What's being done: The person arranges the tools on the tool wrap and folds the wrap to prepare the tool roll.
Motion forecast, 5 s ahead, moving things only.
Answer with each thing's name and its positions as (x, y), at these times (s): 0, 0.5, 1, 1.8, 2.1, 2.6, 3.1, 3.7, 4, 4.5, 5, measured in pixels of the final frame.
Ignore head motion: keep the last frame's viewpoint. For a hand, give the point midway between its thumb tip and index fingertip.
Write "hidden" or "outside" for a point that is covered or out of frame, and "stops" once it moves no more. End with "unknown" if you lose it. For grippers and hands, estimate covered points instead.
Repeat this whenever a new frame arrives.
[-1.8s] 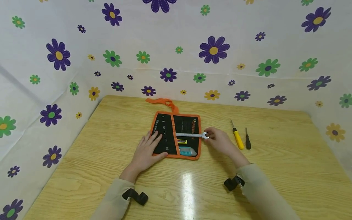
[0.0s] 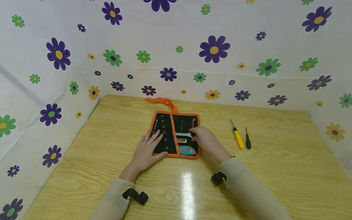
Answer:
yellow-handled screwdriver: (237, 134) (237, 134) (237, 134) (236, 136) (235, 136) (233, 135) (220, 134) (205, 124) (194, 123) (186, 132) (183, 125)
right hand: (191, 134) (205, 134) (225, 132) (231, 125) (231, 126) (228, 123) (216, 120) (204, 116) (198, 114) (191, 118) (188, 124)

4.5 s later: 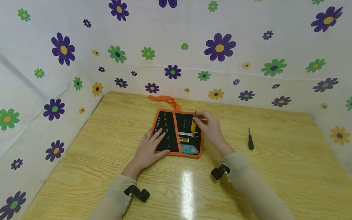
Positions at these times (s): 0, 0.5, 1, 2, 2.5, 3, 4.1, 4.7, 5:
yellow-handled screwdriver: (194, 123) (190, 120) (190, 122) (187, 125) (184, 125) (181, 125) (178, 126) (181, 125) (181, 125)
right hand: (194, 117) (191, 122) (194, 123) (190, 125) (187, 125) (184, 124) (180, 125) (189, 125) (188, 124)

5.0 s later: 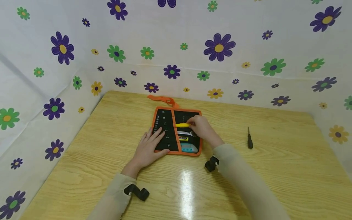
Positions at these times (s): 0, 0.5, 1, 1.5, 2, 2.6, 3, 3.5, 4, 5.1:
black-handled screwdriver: (250, 139) (250, 139) (250, 139) (250, 139) (250, 139) (249, 139) (248, 137) (241, 134) (218, 127) (184, 120)
right hand: (188, 124) (182, 125) (186, 126) (206, 129) (228, 134) (245, 137) (246, 140) (242, 136) (220, 129) (188, 120)

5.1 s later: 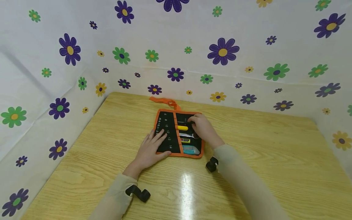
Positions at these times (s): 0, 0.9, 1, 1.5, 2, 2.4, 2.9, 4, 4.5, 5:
right hand: (191, 123) (184, 121) (183, 121) (182, 121) (186, 121) (185, 121) (184, 121) (185, 153) (187, 145) (189, 136)

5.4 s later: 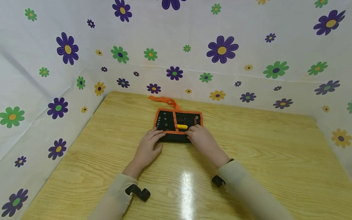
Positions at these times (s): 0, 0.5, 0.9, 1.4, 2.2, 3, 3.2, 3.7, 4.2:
yellow-handled screwdriver: (182, 126) (182, 126) (183, 136) hidden hidden hidden hidden hidden hidden
black-handled screwdriver: (181, 121) (181, 121) (183, 132) hidden hidden hidden hidden hidden hidden
black tool wrap with orange trim: (178, 127) (178, 129) (180, 134) (178, 138) (176, 136) (178, 144) (179, 147) (178, 143) hidden
right hand: (186, 136) (188, 139) (191, 139) (187, 140) (186, 137) (191, 141) (190, 141) (189, 144) unknown

